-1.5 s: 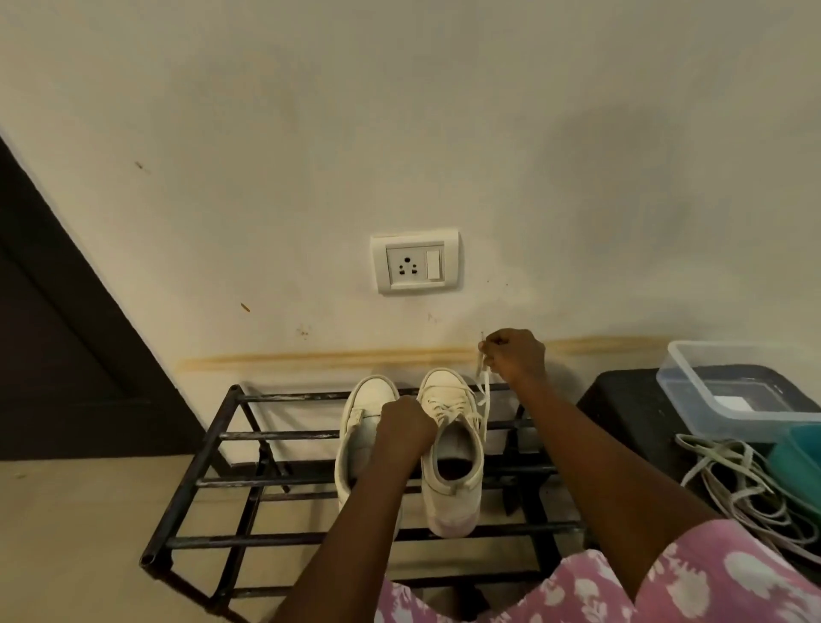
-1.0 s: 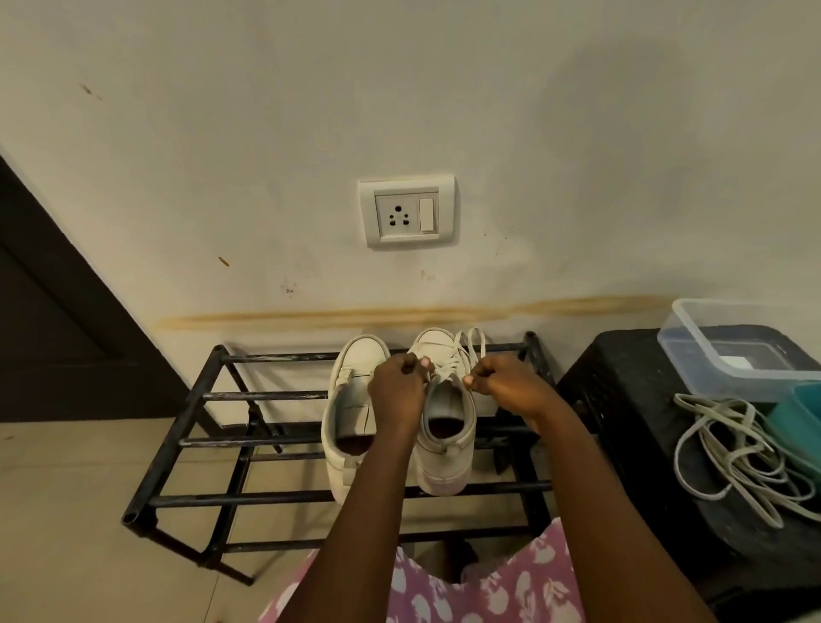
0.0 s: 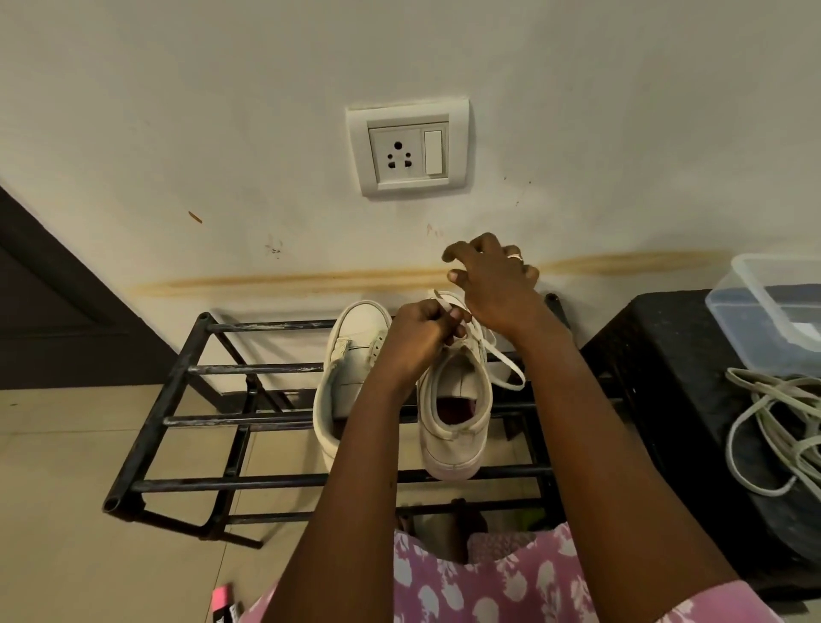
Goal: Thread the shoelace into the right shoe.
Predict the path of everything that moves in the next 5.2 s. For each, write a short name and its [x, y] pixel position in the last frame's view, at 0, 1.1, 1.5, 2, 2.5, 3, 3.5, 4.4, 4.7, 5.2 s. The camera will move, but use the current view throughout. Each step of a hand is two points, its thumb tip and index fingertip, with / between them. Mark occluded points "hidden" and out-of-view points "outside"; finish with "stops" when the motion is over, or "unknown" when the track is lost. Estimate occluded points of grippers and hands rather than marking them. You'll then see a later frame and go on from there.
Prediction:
white shoelace: [477, 337] [459, 330] [453, 325] [458, 324] [471, 334] [477, 323] [490, 323] [463, 331] [462, 351] [454, 344]
left hand: [453, 311]/[468, 323] [451, 308]/[460, 310] [452, 312]/[463, 310] [455, 315]/[463, 306] [450, 317]/[466, 312] [445, 318]/[460, 319] [439, 318]/[453, 318] [445, 318]/[460, 319] [413, 334]/[423, 344] [397, 305]/[420, 310]
right hand: [456, 275]/[445, 264] [471, 341]/[461, 335] [459, 342]/[462, 323] [471, 342]/[450, 330] [483, 321]/[480, 315] [539, 255]/[540, 255] [637, 253]/[630, 257] [486, 326]/[475, 320] [527, 349]/[509, 359] [510, 375]/[494, 372]

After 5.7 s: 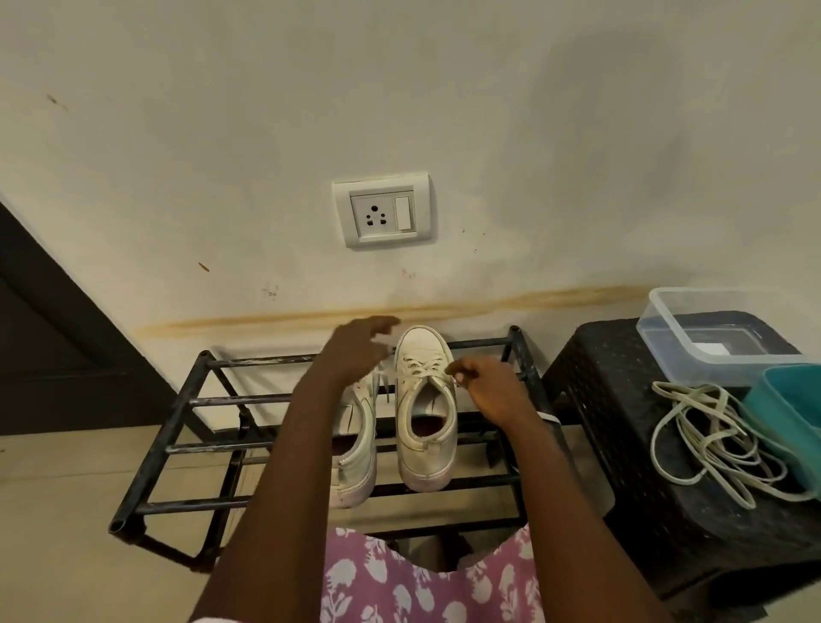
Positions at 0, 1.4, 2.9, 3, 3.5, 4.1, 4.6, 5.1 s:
white shoelace: [428, 370] [431, 350] [429, 363] [427, 362] [430, 358] [429, 355] [427, 350] [424, 363]
left hand: [386, 347]/[394, 318] [413, 316]/[431, 320] [416, 326]/[429, 346] [417, 325]/[430, 343] [434, 351]/[444, 349] [428, 336]/[433, 356] [419, 336]/[430, 334] [419, 336]/[404, 312]
right hand: [460, 374]/[447, 368] [429, 321]/[419, 304] [448, 355]/[440, 355] [439, 349]/[429, 350] [425, 335]/[420, 342] [434, 342]/[431, 338] [443, 337]/[437, 335] [426, 349]/[426, 344]

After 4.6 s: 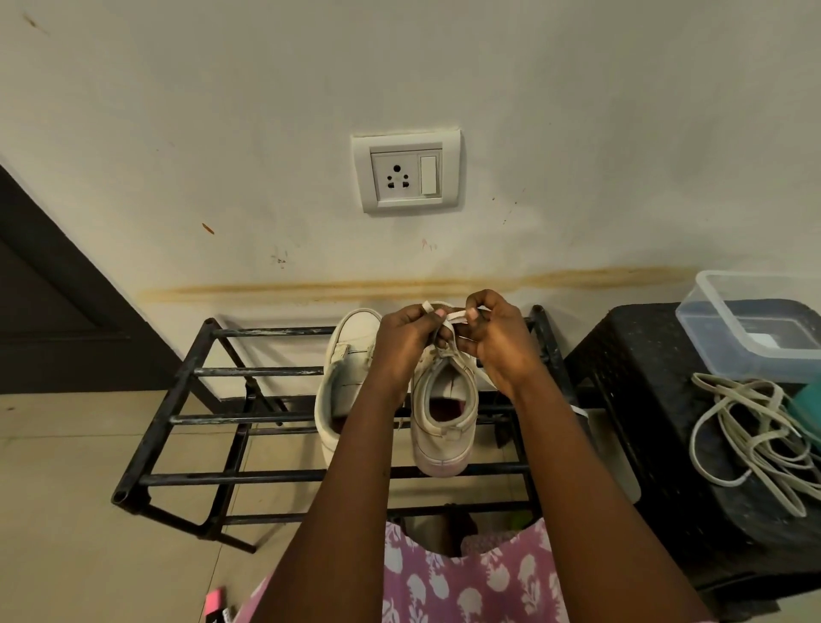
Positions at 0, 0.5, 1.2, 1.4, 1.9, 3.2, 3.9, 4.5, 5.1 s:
white shoelace: [449, 329] [444, 343] [455, 340] [460, 343] [455, 347] [445, 356] [448, 349] stops
left hand: [442, 314]/[453, 312] [441, 313]/[425, 287] [450, 340]/[452, 320] [459, 348]/[466, 313] [443, 356]/[448, 341] [419, 366]/[426, 360] [429, 288]/[462, 319] [439, 314]/[457, 311] [452, 318]/[464, 325]
right hand: [466, 316]/[461, 314] [448, 327]/[448, 322] [467, 342]/[449, 347] [466, 355]/[443, 338] [479, 337]/[463, 332] [470, 373]/[469, 371] [494, 309]/[480, 305] [454, 312]/[447, 296] [439, 308]/[443, 297]

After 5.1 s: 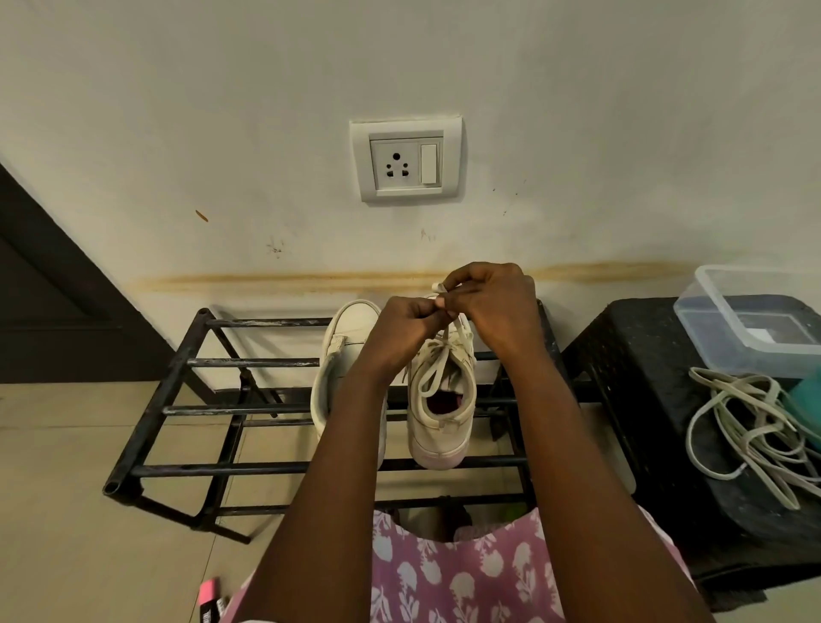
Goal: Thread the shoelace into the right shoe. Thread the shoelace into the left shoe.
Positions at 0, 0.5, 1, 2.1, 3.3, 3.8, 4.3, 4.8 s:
white shoelace: [441, 340] [443, 335] [441, 338] [447, 337] [442, 347] [444, 347] [474, 354] [474, 354]
left hand: [451, 310]/[462, 317] [448, 303]/[455, 323] [440, 308]/[436, 265] [445, 328]/[446, 301] [403, 325]/[409, 332] [399, 330]/[400, 331] [561, 297]/[566, 296] outside
right hand: [438, 300]/[442, 288] [455, 315]/[456, 303] [450, 303]/[452, 289] [461, 327]/[443, 333] [480, 334]/[472, 336] [470, 340]/[465, 342] [575, 309]/[561, 306] outside

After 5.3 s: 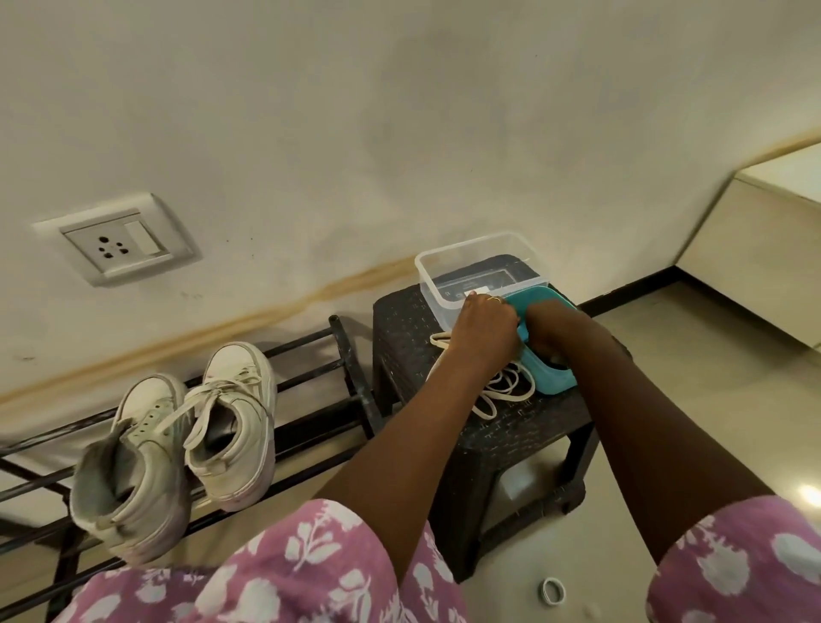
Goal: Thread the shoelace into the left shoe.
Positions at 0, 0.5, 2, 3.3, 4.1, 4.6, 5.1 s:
white sneaker: [233, 425] [233, 425] [254, 415] [216, 399] stops
white shoelace: [533, 328] [513, 298] [112, 402] [192, 397] [199, 432] [190, 434] [112, 388]
left hand: [519, 322]/[509, 314] [492, 261]/[488, 254] [95, 381]/[109, 395] [177, 377]/[189, 364] [149, 408]/[154, 401] [144, 409]/[156, 401] [103, 386]/[111, 373]
right hand: [535, 339]/[533, 328] [500, 269]/[513, 257] [282, 369]/[288, 373] [189, 337]/[177, 324] [173, 390]/[173, 390] [166, 401]/[166, 397] [125, 394]/[123, 391]

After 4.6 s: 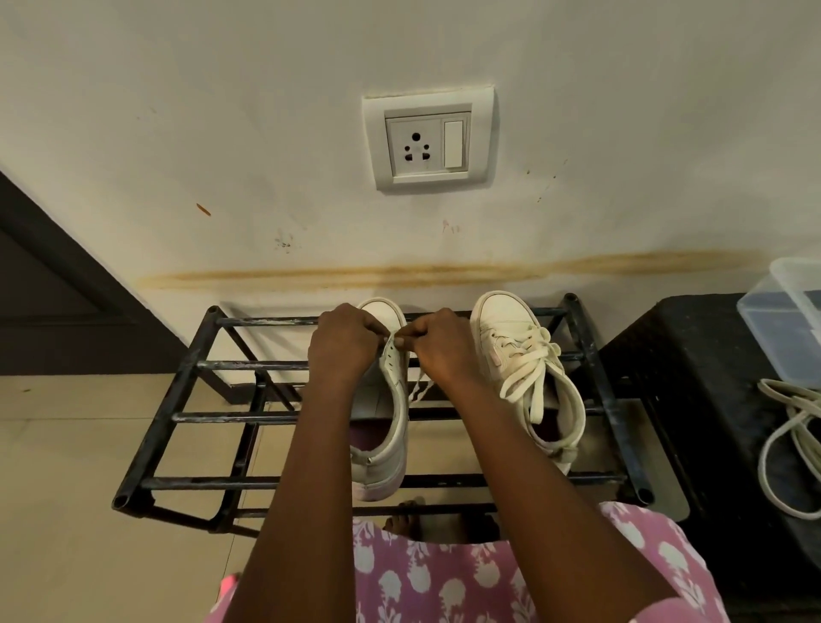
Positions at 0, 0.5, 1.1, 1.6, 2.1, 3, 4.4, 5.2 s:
white shoelace: [418, 383] [372, 309] [393, 295] [355, 340] [351, 342] [354, 343] [317, 291] hidden
left hand: [375, 336]/[385, 331] [356, 301]/[371, 292] [353, 333]/[338, 353] [342, 340]/[345, 348] [344, 336]/[348, 346] [324, 293]/[323, 265] [260, 218]/[264, 175] unknown
right hand: [399, 336]/[397, 331] [375, 318]/[368, 312] [381, 200]/[372, 188] [367, 331]/[365, 337] [361, 332]/[365, 339] [357, 357]/[412, 326] [366, 360]/[407, 332] [366, 355]/[407, 331]

